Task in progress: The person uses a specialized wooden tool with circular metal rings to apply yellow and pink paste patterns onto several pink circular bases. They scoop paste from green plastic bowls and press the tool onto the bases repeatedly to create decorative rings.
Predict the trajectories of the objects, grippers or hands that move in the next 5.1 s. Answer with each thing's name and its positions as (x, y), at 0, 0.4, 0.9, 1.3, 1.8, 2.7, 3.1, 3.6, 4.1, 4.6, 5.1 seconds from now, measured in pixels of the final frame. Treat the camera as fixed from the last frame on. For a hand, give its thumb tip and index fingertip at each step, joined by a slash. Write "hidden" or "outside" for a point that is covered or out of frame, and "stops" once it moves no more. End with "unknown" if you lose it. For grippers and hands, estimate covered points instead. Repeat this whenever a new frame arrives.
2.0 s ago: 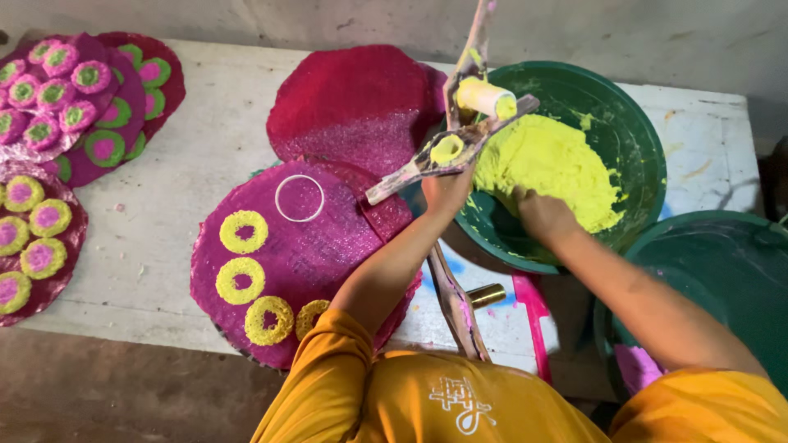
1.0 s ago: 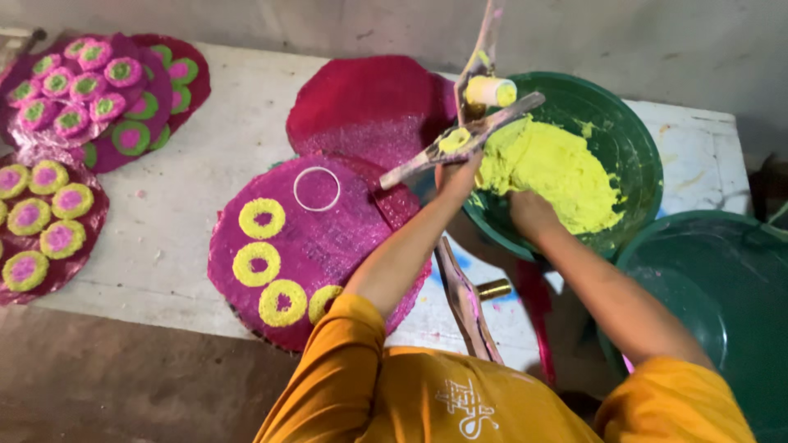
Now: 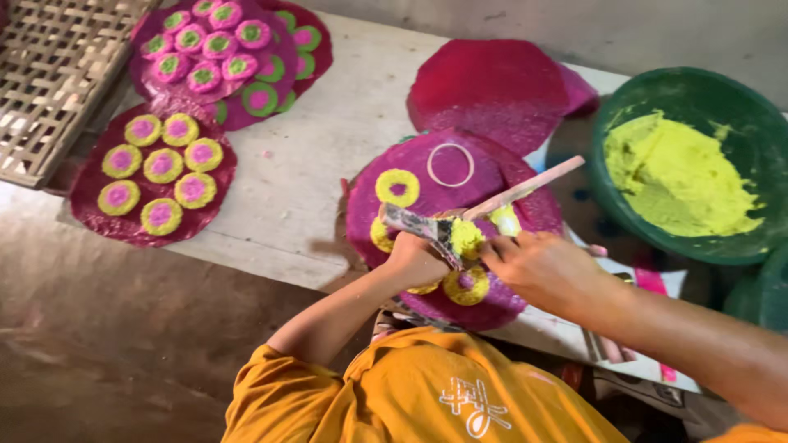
wooden dough press with brass nozzle: (461, 231) (404, 192) (364, 154) (374, 149) (369, 128) (392, 243) (390, 230) (515, 218) (543, 208) (528, 206) (435, 212)
thin white ring mold: (451, 165) (451, 165) (451, 165) (451, 165) (451, 165) (451, 165) (451, 165) (451, 165) (451, 165) (401, 194) (382, 188)
wooden spatula with yellow paste: (523, 247) (457, 210) (409, 185) (442, 189) (620, 175) (624, 168) stops
round magenta mat with yellow rings: (453, 229) (453, 229) (453, 229) (453, 229) (453, 229) (453, 229) (453, 229) (459, 235) (459, 224) (451, 206) (451, 206)
left hand: (465, 246)/(460, 215) (409, 222)/(403, 172) (364, 165)/(347, 129) (381, 165)/(355, 117) (384, 152)/(382, 133) (401, 274)/(409, 246) (412, 270)/(431, 248) (414, 155)/(415, 168) (381, 234)/(371, 219) (398, 227)/(400, 223) (348, 149)/(395, 134)
right hand: (510, 268)/(491, 249) (440, 226)/(437, 211) (417, 215)/(415, 180) (447, 222)/(445, 200) (619, 202)/(618, 209) (415, 273)/(420, 238) (406, 265)/(412, 199) (505, 297)/(492, 261) (523, 271)/(510, 250) (509, 265)/(497, 243) (494, 253)/(458, 268)

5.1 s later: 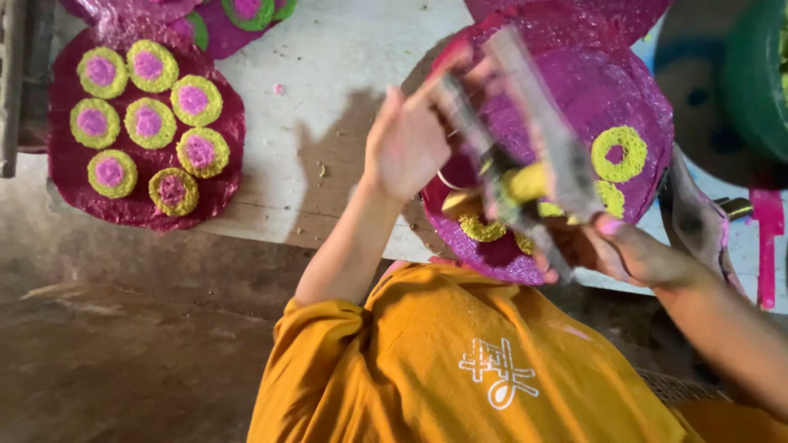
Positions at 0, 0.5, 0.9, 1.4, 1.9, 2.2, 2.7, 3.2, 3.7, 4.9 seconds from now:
wooden dough press with brass nozzle: (527, 178) (534, 141) (487, 133) (514, 121) (532, 151) (658, 145) (687, 164) (690, 169) (560, 122) (508, 87)
thin white ring mold: (458, 166) (458, 166) (458, 166) (458, 166) (458, 166) (471, 165) (470, 162) (499, 105) (494, 117) (494, 117)
left hand: (401, 107)/(459, 55) (410, 74)/(431, 41) (351, 62)/(372, 63) (388, 31)/(417, 42) (420, 74)/(465, 64) (468, 198)/(476, 110) (469, 198)/(477, 116) (496, 126)/(509, 56) outside/(511, 9) (401, 13)/(425, 35)
right hand: (611, 228)/(543, 229) (645, 147)/(595, 176) (547, 156)/(559, 195) (558, 142)/(560, 162) (596, 179)/(582, 180) (752, 201)/(647, 211) (766, 233)/(644, 210) (761, 238)/(653, 196) (621, 122)/(581, 157) (551, 104)/(570, 143)

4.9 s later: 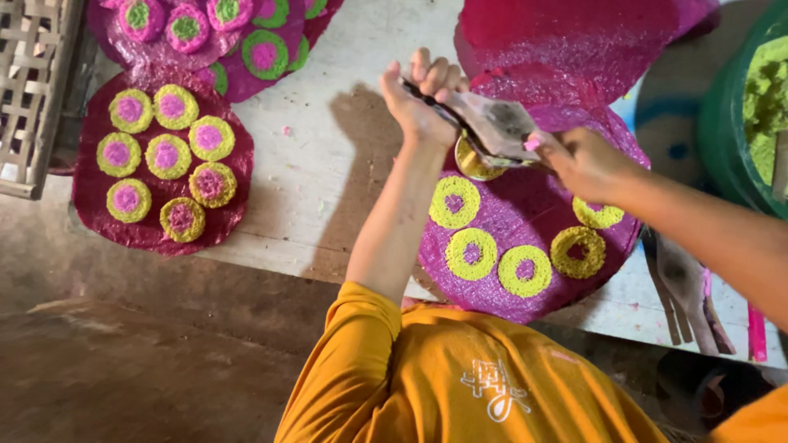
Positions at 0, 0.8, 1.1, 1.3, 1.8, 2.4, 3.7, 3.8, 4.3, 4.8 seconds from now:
wooden dough press with brass nozzle: (495, 128) (637, 156) (673, 175) (683, 192) (556, 304) (658, 442) (702, 36) (696, 37) (703, 25) (708, 156)
thin white ring mold: (480, 155) (482, 151) (485, 146) (503, 157) (512, 180) stops
wooden spatula with yellow paste: (782, 154) (782, 154) (782, 154) (782, 154) (782, 154) (782, 154) outside (781, 58) outside outside
left hand: (398, 63)/(420, 82) (485, 181)/(470, 112) (489, 176)/(474, 108) (502, 194)/(493, 118) (547, 299)/(579, 262) (591, 385)/(622, 371) (714, 71)/(703, 62) (715, 71)/(706, 64) (720, 58)/(706, 47) (718, 174)/(768, 86)
right hand: (535, 144)/(555, 179) (677, 211)/(615, 191) (707, 243)/(635, 213) (710, 264)/(639, 227) (599, 366)/(623, 316) outside outside outside (745, 147)/(738, 140) outside

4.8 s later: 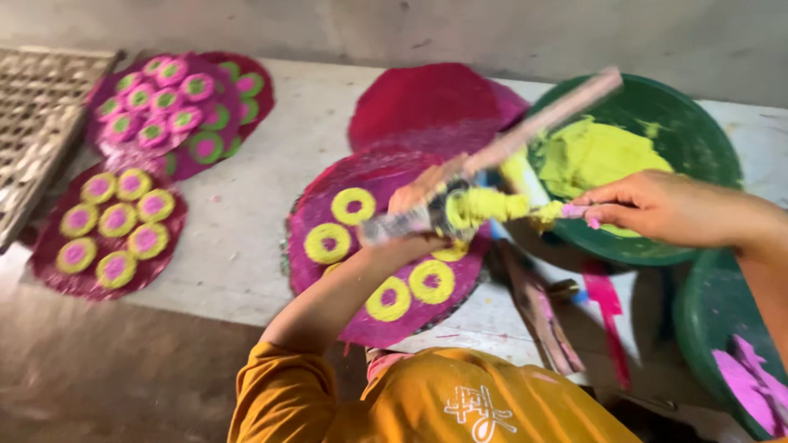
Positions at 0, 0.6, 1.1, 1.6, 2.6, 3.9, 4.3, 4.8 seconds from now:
wooden dough press with brass nozzle: (461, 203) (349, 244) (288, 216) (343, 190) (408, 272) (440, 210) (391, 239) (360, 230)
thin white ring mold: (389, 248) (389, 248) (389, 248) (389, 248) (389, 248) (366, 249) (348, 247) (348, 247)
wooden spatula with yellow paste: (554, 212) (405, 235) (371, 212) (403, 213) (578, 185) stops
left hand: (477, 218)/(469, 156) (366, 242)/(343, 200) (307, 209)/(277, 181) (348, 210)/(331, 173) (400, 310)/(408, 279) (358, 273)/(353, 220) (278, 194)/(306, 175) (266, 196)/(278, 200)
right hand: (582, 216)/(561, 213) (452, 255)/(434, 232) (394, 237)/(383, 210) (418, 235)/(416, 215) (468, 265)/(461, 195) (463, 266)/(451, 242) (450, 246)/(449, 281) (401, 231)/(427, 266)

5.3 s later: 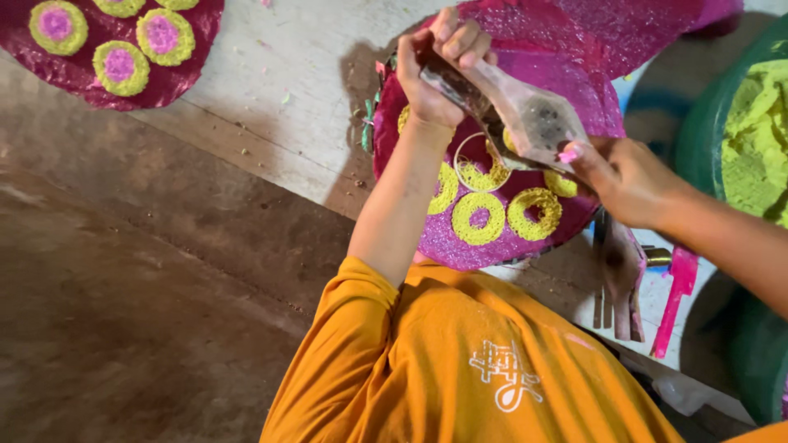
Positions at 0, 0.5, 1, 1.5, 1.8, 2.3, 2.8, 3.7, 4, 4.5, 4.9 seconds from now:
wooden dough press with brass nozzle: (529, 127) (555, 154) (704, 189) (716, 215) (638, 174) (568, 115) (575, 100) (738, 143) (759, 197) (762, 212) (646, 216)
thin white ring mold: (483, 161) (483, 161) (497, 167) (541, 133) (537, 137) (537, 137) (537, 137) (539, 137) (556, 107) (531, 75) (562, 79)
left hand: (423, 33)/(436, 47) (452, 68)/(486, 69) (472, 198)/(518, 125) (526, 166)/(557, 92) (605, 64)/(628, 42) outside/(491, 31) outside/(503, 23) (527, 176)/(558, 85) (547, 142)/(560, 45) (527, 107)/(543, 22) (610, 259)/(653, 168)
right hand: (570, 149)/(587, 185) (618, 172)/(611, 217) (780, 246)/(656, 237) (785, 283)/(672, 243) (710, 216)/(627, 226) (609, 133)/(608, 180) (613, 121)/(614, 144) outside/(699, 198) outside/(693, 249) outside/(692, 257) (653, 279)/(656, 247)

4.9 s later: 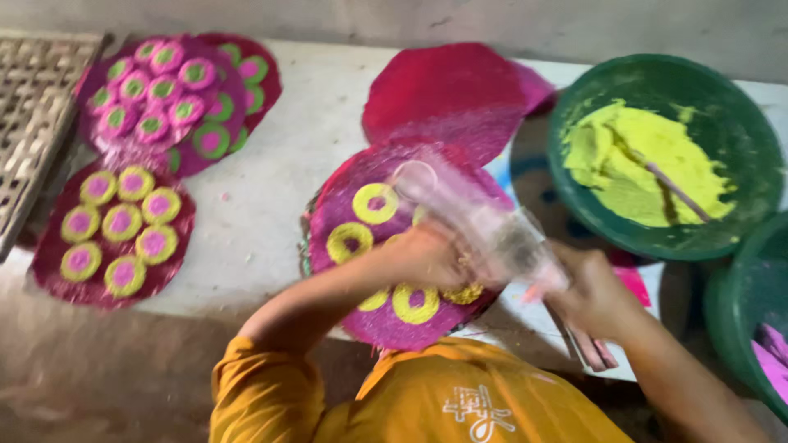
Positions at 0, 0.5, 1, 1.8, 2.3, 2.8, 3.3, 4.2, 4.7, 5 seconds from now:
wooden dough press with brass nozzle: (502, 244) (529, 407) (575, 279) (538, 119) (549, 117) (534, 177) (412, 212) (354, 176) (369, 148) (407, 180)
wooden spatula with yellow paste: (659, 176) (659, 176) (659, 176) (624, 130) (623, 153) (622, 188) (515, 224) (436, 221) (450, 225) (658, 160)
left hand: (487, 284)/(485, 210) (485, 394)/(515, 376) (507, 300)/(544, 287) (557, 146)/(552, 143) (569, 143)/(564, 135) (538, 186)/(524, 139) (433, 228)/(422, 197) (361, 185)/(347, 159) (384, 167)/(346, 133) (419, 219)/(416, 203)
right hand: (535, 290)/(534, 265) outside/(610, 410) (761, 242)/(761, 242) (633, 147)/(638, 139) (595, 188)/(593, 187) (676, 196)/(648, 190) (581, 243)/(549, 221) (460, 244)/(454, 219) (475, 246)/(468, 228) (655, 162)/(679, 133)

